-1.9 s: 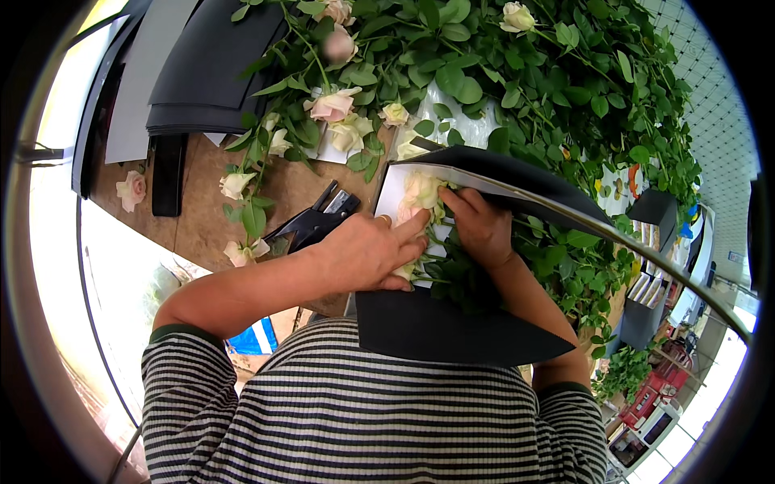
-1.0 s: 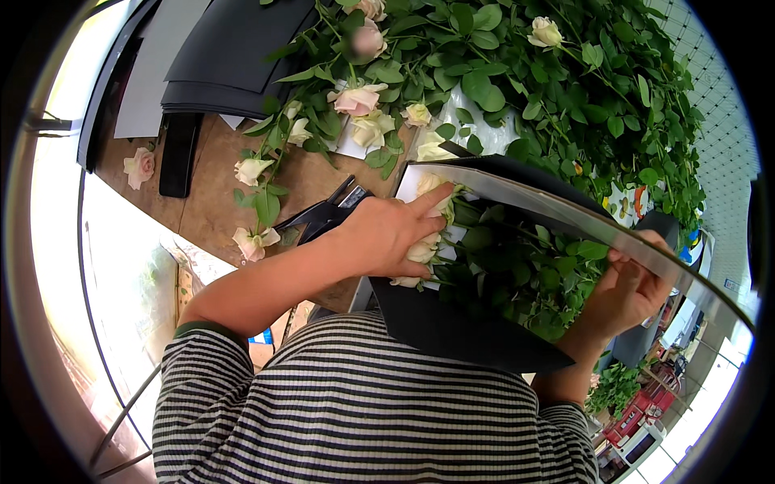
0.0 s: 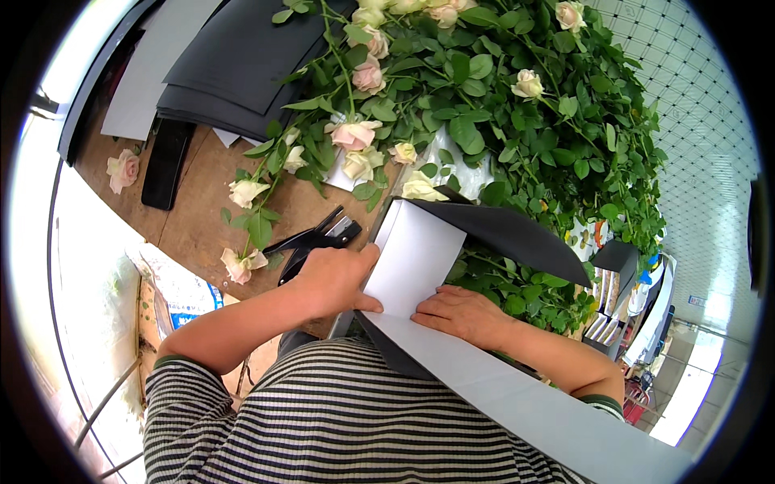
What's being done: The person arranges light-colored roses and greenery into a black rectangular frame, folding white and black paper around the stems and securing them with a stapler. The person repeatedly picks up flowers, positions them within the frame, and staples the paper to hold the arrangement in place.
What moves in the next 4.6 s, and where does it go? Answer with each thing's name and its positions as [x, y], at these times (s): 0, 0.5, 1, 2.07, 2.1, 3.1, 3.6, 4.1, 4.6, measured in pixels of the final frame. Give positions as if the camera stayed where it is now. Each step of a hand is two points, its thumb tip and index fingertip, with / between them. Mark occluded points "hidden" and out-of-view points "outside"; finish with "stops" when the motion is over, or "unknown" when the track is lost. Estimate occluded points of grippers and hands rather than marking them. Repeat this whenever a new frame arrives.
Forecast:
long white paper strip: [484, 381] [449, 384] [437, 389] [452, 398] [455, 398] [454, 382] [449, 368] [448, 371] [451, 381]
small cream rose: [527, 83] [527, 83] hidden [406, 315] [406, 313] [401, 314] stops
blush rose with loose petals: [569, 16] [569, 16] [569, 16] [569, 16] [569, 16] [742, 200] [520, 127] [631, 283] [495, 190]
open pale pink rose: hidden hidden hidden hidden hidden outside outside [648, 51] [582, 63]
cream rose: hidden hidden hidden hidden hidden hidden hidden [599, 9] [590, 22]
cream rose with peach center: hidden hidden hidden hidden hidden hidden hidden outside [585, 14]
left hand: [377, 308]/[368, 269] [392, 313]/[408, 291] [387, 313]/[407, 290] [404, 325]/[408, 306] [403, 324]/[406, 305] [398, 326]/[397, 307] stops
right hand: [439, 326]/[418, 317] [588, 131]/[591, 111] unknown

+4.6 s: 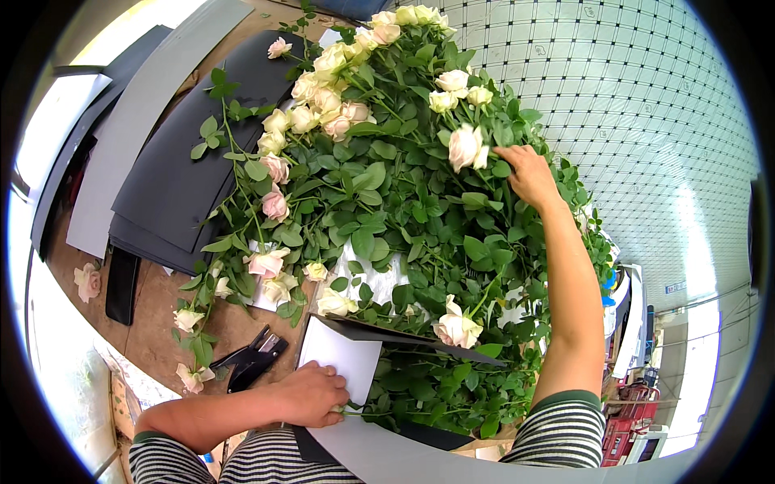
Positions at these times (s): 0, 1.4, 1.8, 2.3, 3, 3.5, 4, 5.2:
long white paper strip: [406, 459] [416, 463] [414, 463] [415, 468] [422, 479] [411, 464] [416, 472] [421, 470]
open pale pink rose: [466, 146] [318, 387] [369, 376] [505, 403] hidden hidden hidden hidden
cream rose: [480, 96] [480, 96] [480, 96] [480, 96] [480, 96] [480, 96] [731, 163] [351, 359]
cream rose with peach center: [443, 102] [443, 102] [443, 102] [443, 102] [443, 102] [443, 102] [742, 192] [363, 350]
right hand: [510, 163]/[506, 140] [381, 391]/[375, 378] [392, 379]/[386, 361] [607, 355]/[596, 350] outside [472, 202]/[502, 166] [672, 224]/[663, 219] [443, 394]/[432, 370]

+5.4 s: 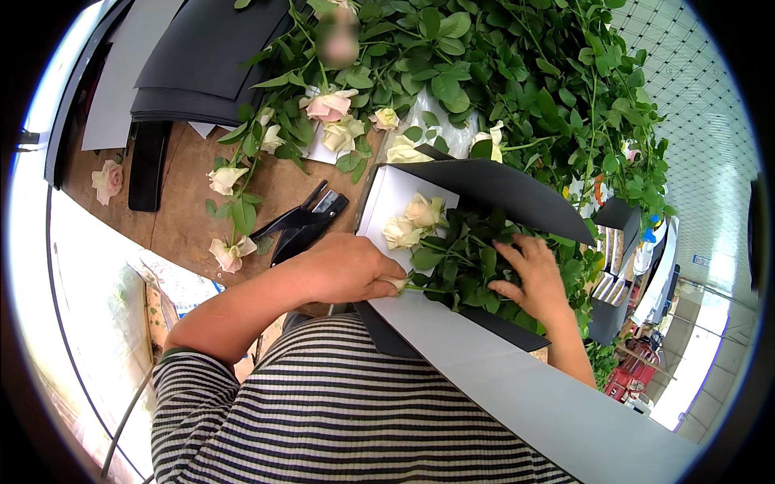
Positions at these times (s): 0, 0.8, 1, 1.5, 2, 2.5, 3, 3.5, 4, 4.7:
cream rose: [401, 232] [395, 265] [401, 270] stops
cream rose with peach center: [424, 211] [424, 211] [424, 211] [404, 237] hidden hidden hidden hidden [402, 237] [399, 242]
pink rose with drooping petal: outside outside outside outside outside outside [545, 91] [410, 194] [417, 197] [417, 216]
left hand: [391, 293]/[397, 277] [395, 276]/[411, 243] [389, 289]/[410, 255] [379, 288]/[404, 260] [392, 295]/[410, 243] [394, 294]/[409, 246] [390, 292]/[412, 242] [396, 290]/[416, 243] [395, 294]/[413, 245] [394, 295]/[410, 248]
right hand: [494, 280]/[500, 244] [431, 273]/[417, 264] [433, 270]/[426, 257] [433, 255]/[426, 244] [478, 256]/[471, 231] [616, 64]/[621, 62] [699, 212]/[699, 202] [541, 284]/[544, 277] [445, 224]/[444, 205] [449, 237]/[442, 221]

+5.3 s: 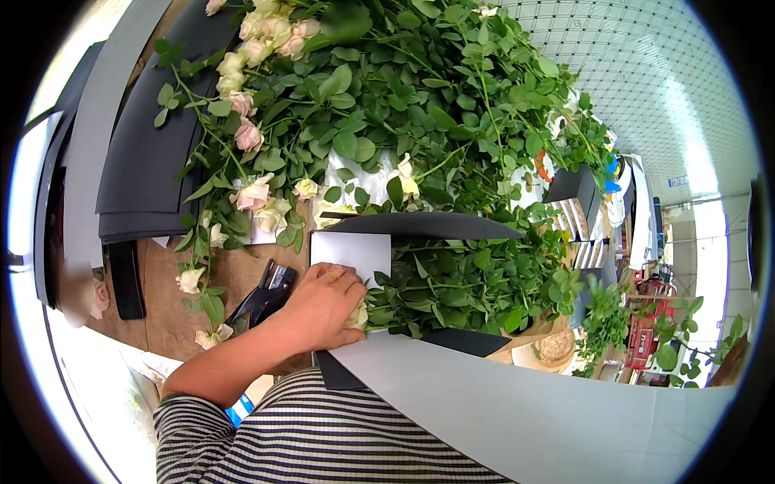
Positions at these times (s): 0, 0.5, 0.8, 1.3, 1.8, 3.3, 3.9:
large pale pink rose: outside outside outside outside [358, 264] [746, 301] hidden
right hand: [688, 343]/[693, 336] [585, 417]/[586, 416] [574, 216]/[572, 210] [534, 68]/[533, 55] [481, 289]/[477, 280] [720, 322]/[727, 310] [456, 185]/[447, 170]

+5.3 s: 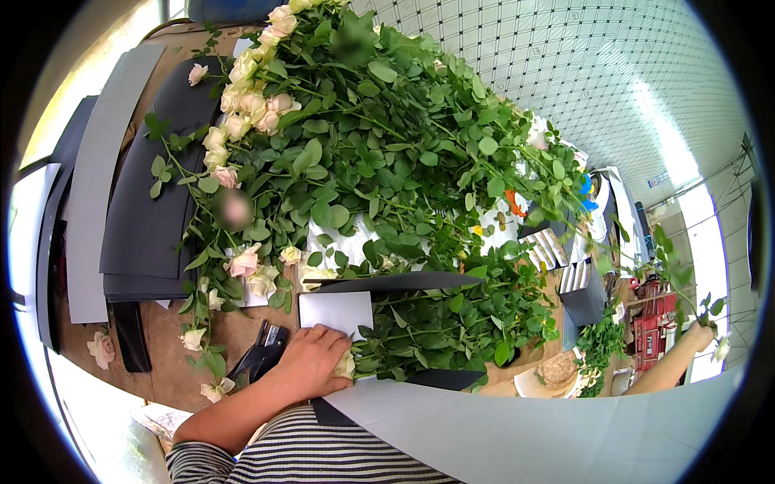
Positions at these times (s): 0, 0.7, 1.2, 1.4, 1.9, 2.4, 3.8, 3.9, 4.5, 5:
blush rose with loose petals: [722, 348] [347, 308] [341, 315] [338, 323] [335, 330] [335, 330] [338, 324] stops
open peach rose: hidden hidden hidden hidden hidden [442, 69] [349, 301] [347, 300] [337, 301] [344, 303]
right hand: [715, 309]/[717, 305] [382, 316]/[363, 307] [381, 327]/[363, 321] [379, 334]/[361, 323] [496, 139]/[512, 126] [561, 134]/[562, 130] [385, 303]/[382, 293] [375, 306]/[371, 295] [366, 303]/[356, 293] [370, 312]/[362, 301]

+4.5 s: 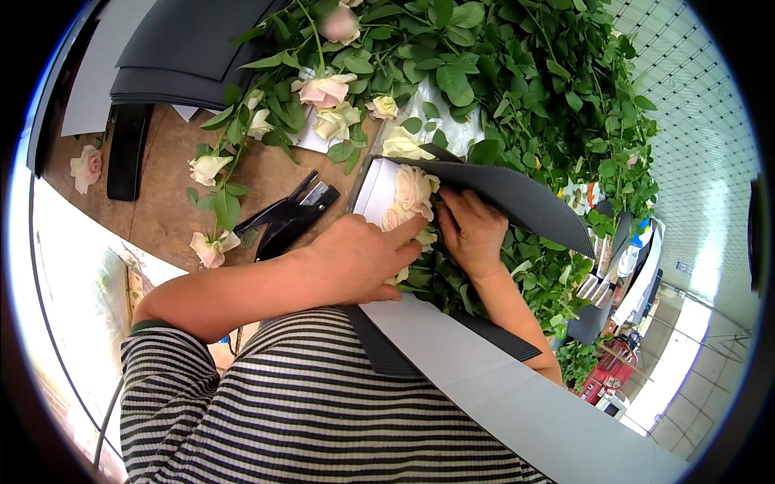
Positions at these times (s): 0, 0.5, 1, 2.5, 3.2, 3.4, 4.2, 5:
long white paper strip: [472, 361] [472, 361] [472, 361] [472, 361] [472, 361] [472, 361] [472, 361] [489, 384]
open peach rose: [414, 188] [419, 193] [475, 218] hidden hidden hidden hidden hidden
pale yellow rose: hidden hidden hidden hidden [453, 220] [401, 172] [417, 192] [406, 199]
left hand: [391, 293]/[403, 251] [390, 294]/[410, 248] [387, 298]/[408, 251] [396, 291]/[398, 250] [390, 285]/[409, 238] [391, 284]/[408, 238] [393, 289]/[407, 245] [409, 288]/[405, 240]
right hand: [445, 206]/[443, 190] [444, 217]/[442, 201] [480, 233]/[482, 216] [625, 120]/[626, 121] [598, 290]/[603, 276] [561, 280]/[563, 267] [440, 206]/[440, 189] [616, 416]/[606, 406]

